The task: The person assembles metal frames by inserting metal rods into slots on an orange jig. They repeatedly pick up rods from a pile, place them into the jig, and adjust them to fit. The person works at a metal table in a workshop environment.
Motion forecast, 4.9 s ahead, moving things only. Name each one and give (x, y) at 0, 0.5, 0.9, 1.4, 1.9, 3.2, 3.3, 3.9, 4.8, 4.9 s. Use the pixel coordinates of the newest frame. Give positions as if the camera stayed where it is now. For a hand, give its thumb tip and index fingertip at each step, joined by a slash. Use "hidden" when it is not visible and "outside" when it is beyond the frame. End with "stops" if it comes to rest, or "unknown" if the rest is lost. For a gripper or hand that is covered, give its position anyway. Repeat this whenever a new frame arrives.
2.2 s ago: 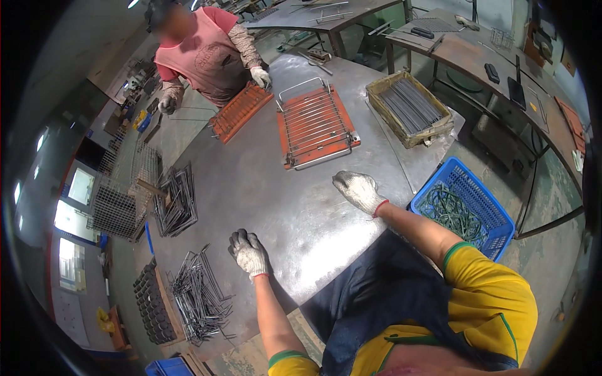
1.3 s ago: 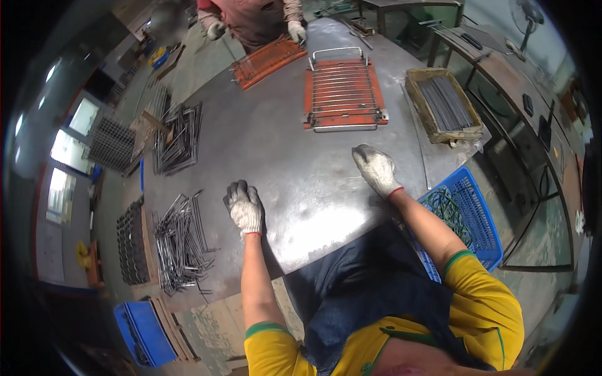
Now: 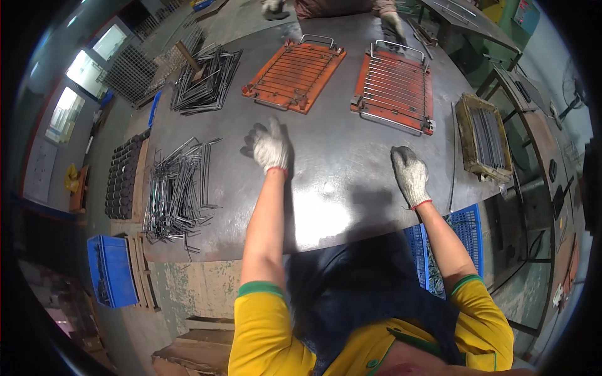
orange slotted jig with handles: (294, 75) (291, 77) (306, 125) (314, 171) (314, 172) (326, 170) stops
bunch of straight metal rods: hidden hidden hidden (479, 139) (476, 128) (346, 189) (345, 189) (348, 206) (344, 152) (343, 152)
left hand: (276, 124)/(261, 125) (274, 105)/(272, 111) (261, 165)/(255, 151) (260, 210)/(247, 195) (264, 206)/(246, 192) (365, 200)/(368, 183) (363, 201)/(366, 182) (372, 219)/(372, 209) (347, 145)/(349, 152) (349, 148)/(340, 153)
right hand: (395, 154)/(397, 152) (396, 154)/(398, 153) (395, 152)/(396, 146) (470, 140)/(470, 139) (473, 138)/(475, 140) (353, 215)/(354, 205) (354, 214)/(353, 206) (353, 219)/(347, 204) (354, 195)/(342, 180) (355, 195)/(343, 181)

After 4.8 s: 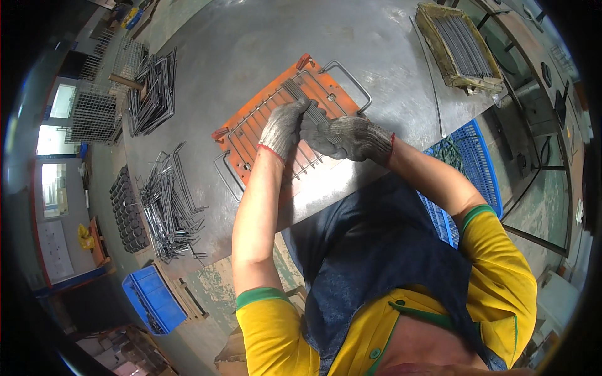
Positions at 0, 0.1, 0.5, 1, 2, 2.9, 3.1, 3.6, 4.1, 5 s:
bunch of straight metal rods: (306, 105) (305, 106) (319, 122) (302, 128) (292, 138) (291, 130) stops
single straight metal rod: hidden hidden hidden hidden hidden hidden hidden (460, 45) (461, 39) (270, 149)
left hand: (303, 99)/(310, 104) (308, 101)/(302, 108) (314, 102)/(308, 86) (310, 135)/(304, 111) (300, 146)/(286, 119) (275, 162)/(261, 139) (277, 160)/(263, 136) (279, 159)/(263, 134) (260, 154)/(250, 143) (259, 151)/(252, 135)
right hand: (331, 147)/(314, 135) (332, 146)/(314, 136) (351, 103)/(351, 100) (371, 106)/(363, 87) (373, 93)/(369, 82) (421, 27)/(424, 22) (449, 38)/(453, 38) (453, 51)/(457, 52) (460, 42)/(459, 47) (284, 166)/(288, 162)

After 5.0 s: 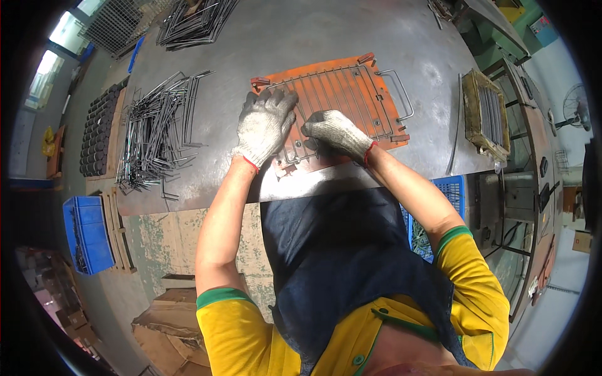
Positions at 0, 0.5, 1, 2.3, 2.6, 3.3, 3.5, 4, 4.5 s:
single straight metal rod: (299, 118) (287, 128) hidden hidden hidden hidden hidden hidden hidden
U-shaped bent metal rod: hidden hidden hidden (168, 110) (332, 79) (387, 94) (387, 93) (382, 94) (381, 98)
left hand: (292, 113)/(292, 95) (292, 113)/(292, 103) (244, 94)/(237, 87) (179, 94)/(185, 97) (328, 78)/(328, 81) (376, 98)/(373, 106) (381, 103)/(367, 92) (376, 110)/(370, 94) (235, 77)/(228, 75)
right hand: (305, 140)/(309, 138) (300, 141)/(304, 136) (420, 90)/(422, 83) (426, 108)/(419, 101) (378, 139)/(370, 131) (402, 123)/(392, 124) (399, 126)/(391, 126) (400, 127)/(412, 111) (397, 130)/(400, 113)

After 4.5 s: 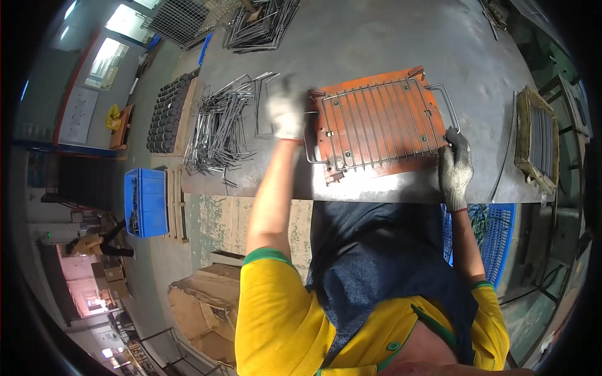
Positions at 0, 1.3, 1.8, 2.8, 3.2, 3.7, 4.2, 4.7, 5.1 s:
orange slotted jig with handles: (378, 124) (378, 124) (378, 124) (378, 124) (378, 124) (384, 127) (442, 65) (460, 3) (460, 3)
red-orange slotted jig with handles: hidden hidden hidden hidden (348, 27) (348, 27) (348, 27) (355, 29) (378, 70)
bunch of straight metal rods: (378, 124) (378, 124) (378, 124) (378, 124) (378, 124) (383, 127) (447, 63) hidden hidden
U-shaped bent metal rod: (426, 115) (426, 115) (426, 115) (426, 115) (426, 115) (429, 114) (470, 44) hidden hidden
U-shaped bent metal rod: hidden (334, 134) (336, 128) (335, 132) (335, 131) (334, 139) (427, 78) hidden hidden
left hand: (296, 86)/(291, 82) (340, 127)/(353, 133) (351, 135)/(346, 119) (346, 139)/(346, 128) (347, 136)/(343, 132) (309, 144)/(318, 155) (406, 83)/(413, 93) (330, 45)/(343, 40) (331, 101)/(342, 105)
right hand: (447, 148)/(451, 132) (371, 170)/(368, 158) (346, 172)/(347, 162) (346, 162)/(349, 153) (337, 110)/(338, 101) (476, 152)/(474, 144) (453, 170)/(455, 156) (445, 168)/(446, 157) (471, 151)/(472, 140)

